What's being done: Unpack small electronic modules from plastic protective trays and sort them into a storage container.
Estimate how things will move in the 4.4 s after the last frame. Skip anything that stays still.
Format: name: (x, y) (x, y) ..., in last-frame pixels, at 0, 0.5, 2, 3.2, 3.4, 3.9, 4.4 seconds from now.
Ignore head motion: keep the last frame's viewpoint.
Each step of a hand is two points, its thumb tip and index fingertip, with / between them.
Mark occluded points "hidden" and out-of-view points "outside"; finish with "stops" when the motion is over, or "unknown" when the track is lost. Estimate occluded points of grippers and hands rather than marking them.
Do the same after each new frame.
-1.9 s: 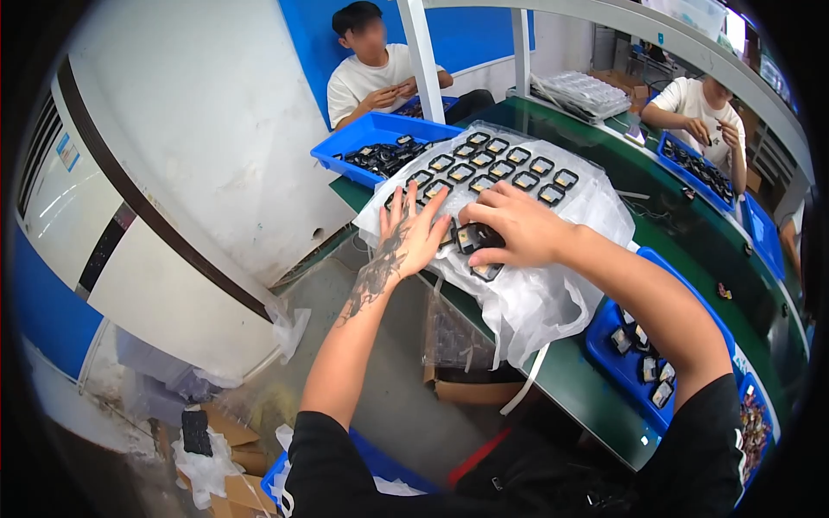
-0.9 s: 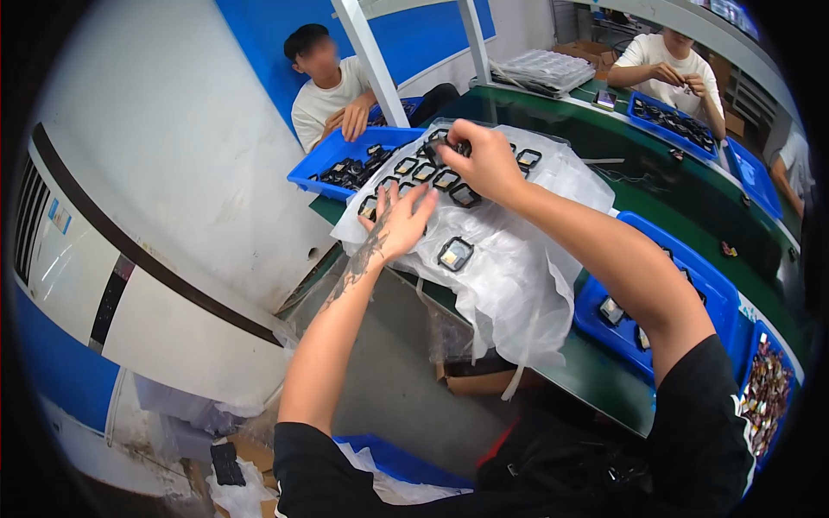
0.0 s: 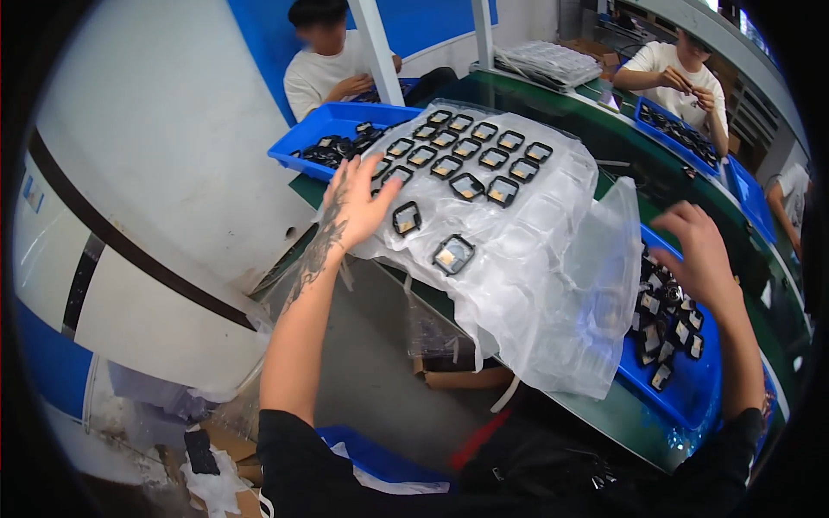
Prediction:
handful of black watch modules: (453, 254) (450, 232) (478, 178) (514, 151) (475, 143) (525, 143) (683, 294)
handful of black watch modules: hidden hidden (377, 164) (429, 147) (438, 146) (454, 158) (428, 149)
left hand: (390, 184)/(371, 158) (396, 199)/(374, 179) (398, 167)/(372, 157) (442, 161)/(427, 138) (448, 159)/(436, 139) (469, 176)/(451, 150) (452, 162)/(428, 143)
right hand: (657, 247)/(662, 228) (448, 232)/(454, 217) (462, 196)/(481, 165) (499, 176)/(511, 157) (469, 162)/(478, 138) (514, 168)/(523, 152) (673, 321)/(679, 292)

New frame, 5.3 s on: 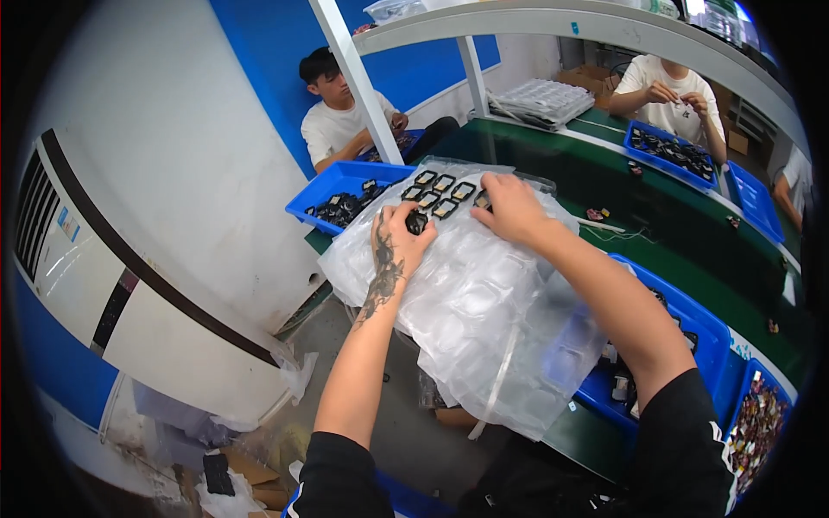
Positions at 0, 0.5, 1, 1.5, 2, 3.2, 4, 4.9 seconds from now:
handful of black watch modules: (416, 221) (407, 190) hidden hidden hidden hidden hidden hidden
small bunch of black watch modules: (483, 201) (503, 174) hidden hidden hidden hidden hidden hidden
small black watch part: hidden hidden hidden hidden (427, 504) hidden hidden (426, 454)
left hand: (428, 225)/(416, 206) (418, 189)/(412, 187) (667, 327)/(667, 311) (640, 491)/(638, 482) (424, 515)/(425, 514) (466, 489)/(467, 491) (472, 490)/(465, 489) (427, 446)/(426, 446)
right hand: (473, 214)/(484, 190) (490, 181)/(505, 173) (681, 283)/(686, 266) (709, 288)/(709, 291) outside/(594, 500) (432, 491)/(428, 475) (419, 481)/(413, 472) (453, 494)/(447, 487)

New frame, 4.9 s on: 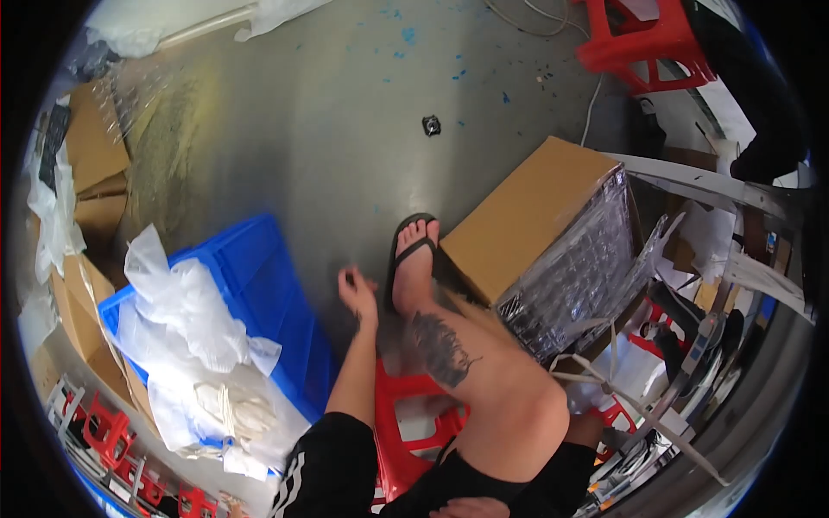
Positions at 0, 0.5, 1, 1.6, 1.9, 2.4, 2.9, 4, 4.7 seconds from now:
handful of black watch modules: hidden hidden hidden hidden hidden hidden hidden (781, 383) (772, 413)
black square watch module: (431, 126) (429, 114) (429, 128) (452, 416) (541, 467) (536, 471) (539, 466) hidden hidden
left hand: (360, 265)/(356, 262) (422, 119)/(417, 109) (432, 136)/(430, 126) (472, 369)/(462, 365) (543, 442)/(536, 435) (534, 431)/(532, 429) (536, 424)/(533, 424) unknown

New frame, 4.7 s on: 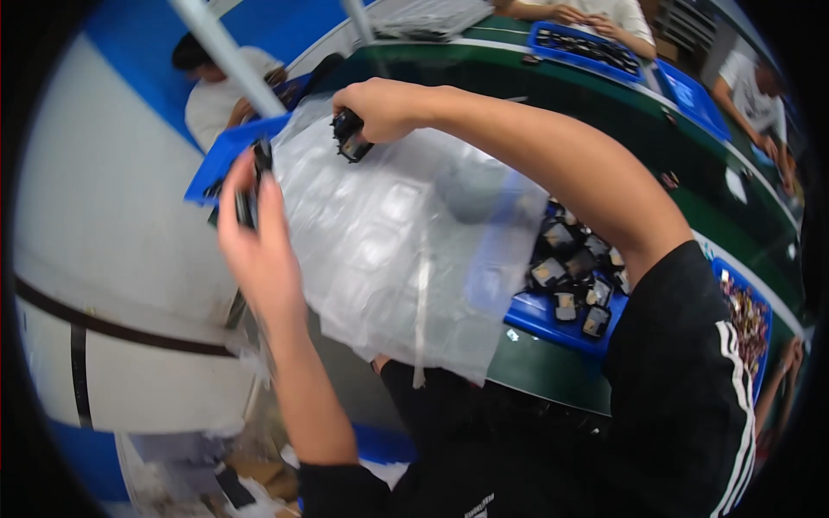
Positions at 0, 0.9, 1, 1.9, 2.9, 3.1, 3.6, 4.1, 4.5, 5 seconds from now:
white foam sheet: (382, 233) (382, 233) (337, 211) (344, 385) (393, 502) (390, 495) (303, 505) stops
clear plastic tray: hidden hidden hidden (251, 263) (263, 213) (265, 208) (259, 189) (252, 167) (275, 57) outside
left hand: (275, 180)/(261, 158) (456, 228)/(407, 185) (356, 231)/(334, 212) (308, 424)/(304, 425) (389, 502)/(378, 509) (382, 488)/(372, 492) (338, 461)/(327, 455) (330, 221)/(321, 193) (331, 223)/(337, 196) (338, 220)/(335, 194)
right hand: (362, 141)/(344, 120) (552, 177)/(537, 162) (461, 156)/(461, 132) (421, 396)/(373, 388) (350, 171)/(339, 161) (361, 181)/(347, 171) (347, 152)/(334, 137) (339, 136)/(319, 125) (334, 6)/outside outside

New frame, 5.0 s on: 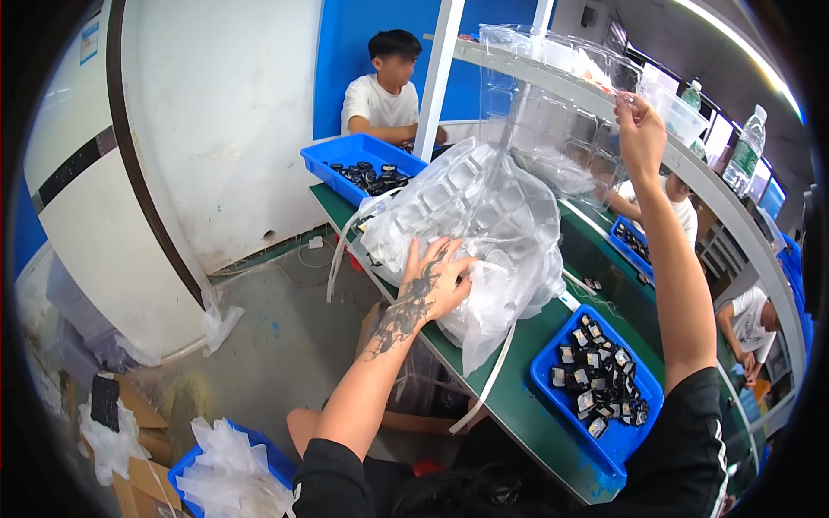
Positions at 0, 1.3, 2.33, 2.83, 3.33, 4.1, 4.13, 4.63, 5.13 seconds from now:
clear plastic tray: (551, 110) (556, 143) (189, 441) outside (245, 510) (244, 508) (247, 506) outside (238, 359)
black and silver watch module insert: hidden hidden hidden hidden hidden (369, 427) (371, 424) (363, 437) (349, 429)
left hand: (466, 279)/(473, 260) (430, 239)/(423, 218) outside/(139, 475) outside (330, 401)/(331, 410) (333, 406)/(332, 413) (333, 407)/(333, 414) (327, 412)/(331, 424) (215, 393)/(206, 389)
right hand: (620, 100)/(621, 96) (621, 128)/(617, 114) (215, 515)/(196, 502) (336, 403)/(336, 408) (385, 439)/(402, 431) (367, 425)/(383, 424) (366, 426)/(383, 424) (361, 432)/(377, 437) (348, 426)/(354, 428)

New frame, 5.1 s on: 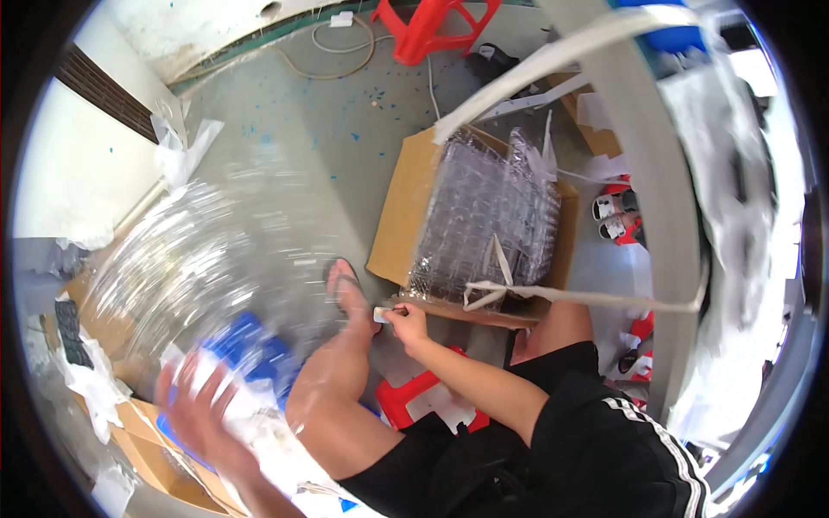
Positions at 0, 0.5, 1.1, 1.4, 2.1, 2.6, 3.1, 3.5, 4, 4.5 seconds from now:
clear plastic tray: (214, 278) (419, 192) hidden hidden hidden hidden hidden hidden hidden hidden
black watch case frame: (400, 311) (501, 374) (603, 439) (595, 467) (603, 485) (590, 488) (591, 489) (597, 487) (604, 493) (603, 502)
black and silver watch module insert: (382, 315) (475, 377) (577, 447) (564, 484) (636, 472) (635, 475) (606, 485) (597, 488) (603, 495) (602, 504)
left hand: (190, 390)/(172, 362) (420, 175)/(409, 155) (552, 432)/(558, 416) (557, 490)/(572, 477) (595, 499)/(602, 470) (593, 483)/(600, 479) (581, 494)/(615, 463) (585, 493)/(612, 457) (600, 507)/(620, 467) (602, 507)/(608, 486)
right hand: (383, 311)/(389, 312) (478, 376)/(486, 374) (586, 445)/(589, 436) (624, 445)/(597, 455) (625, 477)/(645, 467) (635, 474)/(649, 464) (607, 484)/(618, 477) (604, 485)/(615, 480) (604, 494)/(625, 474) (606, 506)/(614, 495)

